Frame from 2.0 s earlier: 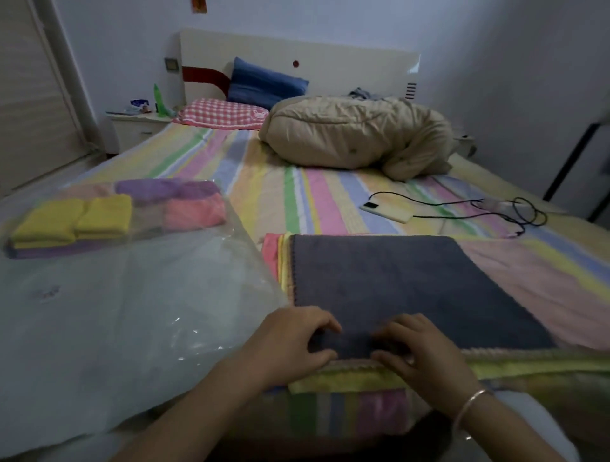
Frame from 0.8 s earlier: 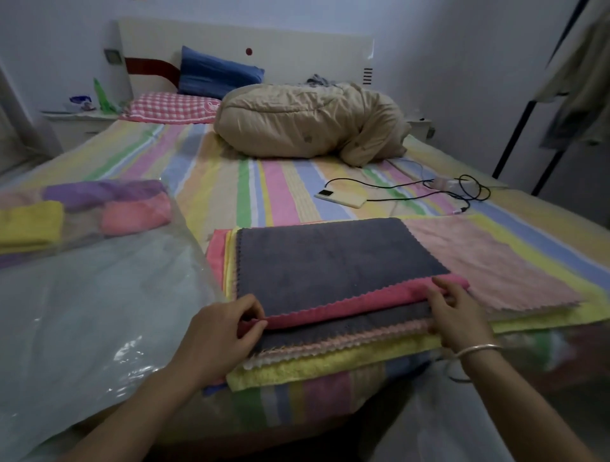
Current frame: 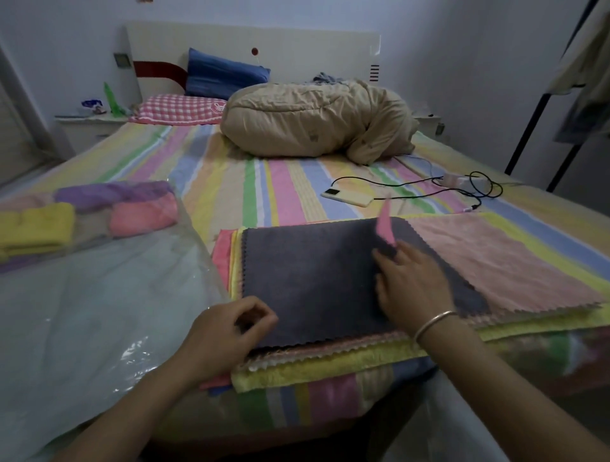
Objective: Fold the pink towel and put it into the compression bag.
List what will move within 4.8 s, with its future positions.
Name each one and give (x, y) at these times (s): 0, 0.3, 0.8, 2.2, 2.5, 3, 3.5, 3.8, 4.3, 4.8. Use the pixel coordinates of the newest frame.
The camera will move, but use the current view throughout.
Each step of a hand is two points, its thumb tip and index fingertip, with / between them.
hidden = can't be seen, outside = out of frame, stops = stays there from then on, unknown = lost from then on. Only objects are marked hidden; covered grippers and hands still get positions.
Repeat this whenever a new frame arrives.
pink and gray towel: (324, 281) (316, 274) (309, 275) (300, 282) (298, 278) (295, 262) (315, 300) (312, 299) stops
left hand: (276, 316)/(273, 320) (252, 274)/(252, 277) (279, 241)/(282, 241) (307, 302)/(305, 271) (317, 303)/(318, 279) (264, 313)/(277, 298) (261, 300)/(274, 294) (264, 275)/(255, 288) (271, 275)/(275, 246) (324, 296)/(309, 262)
right hand: (383, 275)/(381, 258) (285, 343)/(288, 313) (272, 341)/(268, 311) (370, 294)/(350, 278) (364, 308)/(345, 282) (366, 274)/(349, 261) (380, 271)/(363, 279) (351, 261)/(351, 273) (340, 260)/(345, 268) (342, 288)/(355, 272)

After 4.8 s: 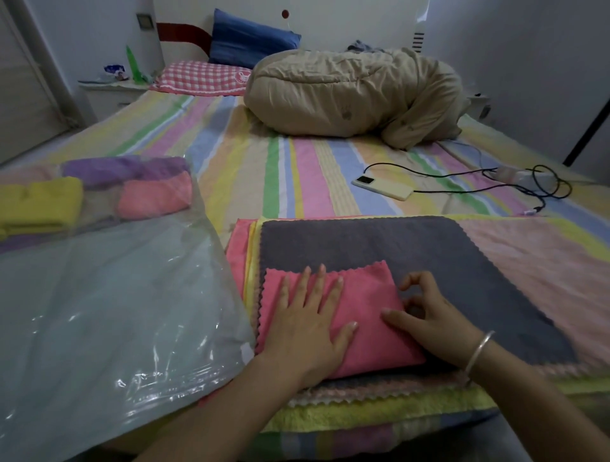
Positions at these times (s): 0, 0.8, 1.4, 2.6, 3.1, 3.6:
pink and gray towel: (338, 319) (288, 296) (295, 323) (146, 367) (85, 386) (102, 225)
clear plastic compression bag: (105, 291) (105, 291) (105, 291) (105, 291) (82, 292) (107, 289)
left hand: (359, 319)/(341, 271) (248, 247)/(249, 225) (287, 330)/(285, 267) (37, 406)/(44, 375) (16, 328)/outside outside
right hand: (381, 308)/(400, 290) (253, 331)/(247, 276) (329, 296)/(329, 278) (173, 356)/(130, 315) (77, 360)/(76, 344) (104, 222)/(103, 202)

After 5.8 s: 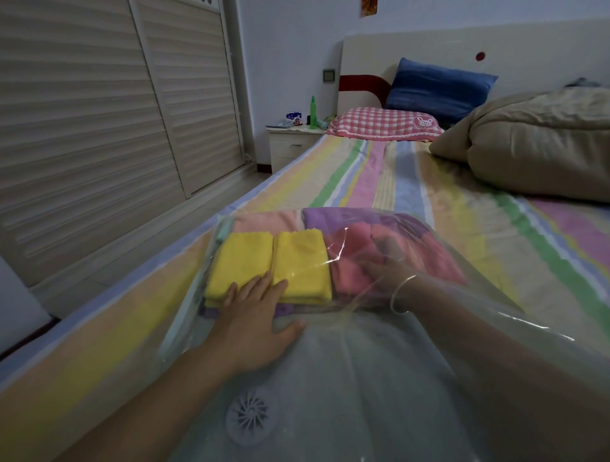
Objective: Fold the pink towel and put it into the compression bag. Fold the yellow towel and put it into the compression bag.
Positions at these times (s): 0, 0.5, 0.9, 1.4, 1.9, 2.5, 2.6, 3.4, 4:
clear plastic compression bag: (324, 357) (324, 357) (352, 449) outside outside stops
left hand: (302, 322)/(288, 273) (353, 321)/(349, 274) outside unknown
right hand: (360, 265)/(367, 255) (350, 289)/(361, 269) unknown

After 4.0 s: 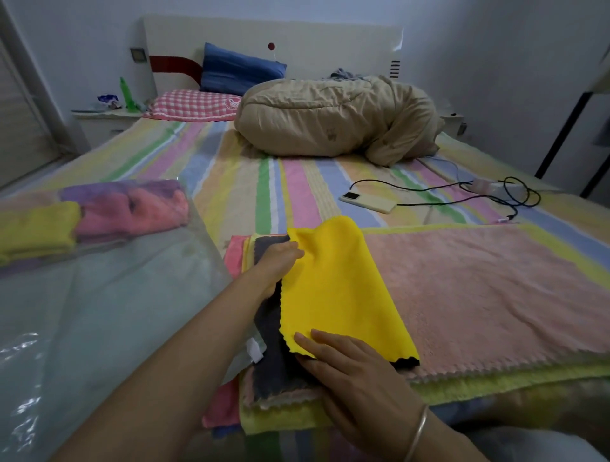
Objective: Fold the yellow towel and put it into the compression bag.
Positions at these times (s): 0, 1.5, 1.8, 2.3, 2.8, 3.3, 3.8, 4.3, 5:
yellow and gray towel: (334, 291) (314, 306) (319, 303) (316, 297) (308, 287) (327, 303) (327, 312) (331, 321) (338, 316)
left hand: (304, 250)/(302, 246) (294, 271)/(293, 241) (312, 287)/(302, 259) (350, 330)/(359, 318) (369, 354)/(361, 314) (284, 328)/(290, 312) (287, 276)/(276, 293) (305, 262)/(301, 235) (358, 306)/(340, 270)
right hand: (314, 386)/(298, 366) (317, 303)/(300, 275) (329, 285)/(344, 261) (386, 312)/(368, 294) (392, 316)/(370, 305) (419, 308)/(394, 299) (377, 264)/(383, 281) (367, 267)/(374, 281) (368, 304)/(381, 293)

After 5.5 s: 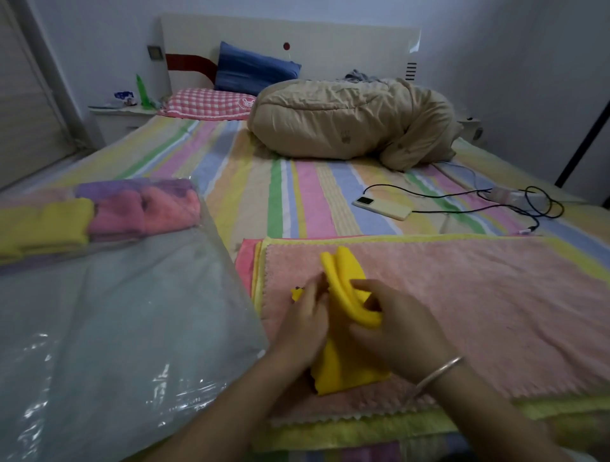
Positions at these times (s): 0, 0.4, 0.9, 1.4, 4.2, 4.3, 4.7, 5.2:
yellow and gray towel: (345, 319) (331, 314) (338, 332) (274, 336) hidden (160, 203) (148, 202) (151, 194)
left hand: (331, 287)/(334, 271) (315, 303)/(333, 277) (316, 367)/(312, 288) (163, 420)/(183, 341) (33, 237)/(45, 216) (42, 238)/(43, 216) (44, 228)/(56, 212) (86, 230)/(111, 213)
right hand: (345, 318)/(349, 274) (308, 378)/(311, 351) (322, 319)/(351, 307) (271, 334)/(272, 313) unknown

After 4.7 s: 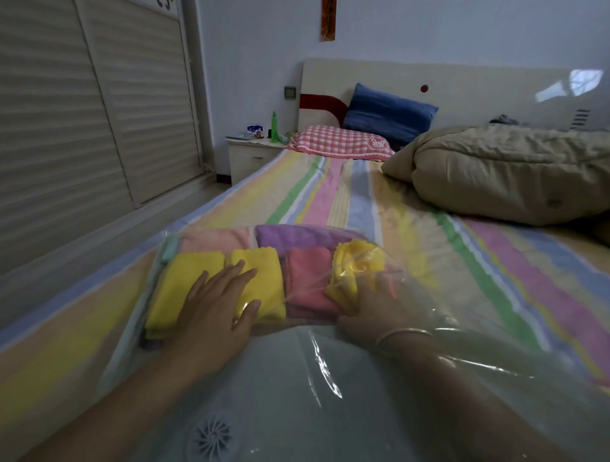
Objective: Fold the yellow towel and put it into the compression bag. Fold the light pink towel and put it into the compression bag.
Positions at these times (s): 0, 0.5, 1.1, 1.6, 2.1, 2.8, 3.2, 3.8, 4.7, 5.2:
yellow and gray towel: (357, 271) (354, 258) (354, 263) (363, 268) (367, 276) stops
clear plastic compression bag: (295, 367) (295, 367) (295, 367) (295, 367) (295, 367) outside hidden hidden hidden hidden
left hand: (257, 299)/(256, 269) (298, 307)/(307, 276) (297, 311)/(302, 290) (290, 321)/(294, 296) outside/(490, 397) outside unknown
right hand: (336, 323)/(352, 280) (354, 289)/(346, 269) (338, 269)/(340, 256) (333, 300)/(346, 272) outside unknown

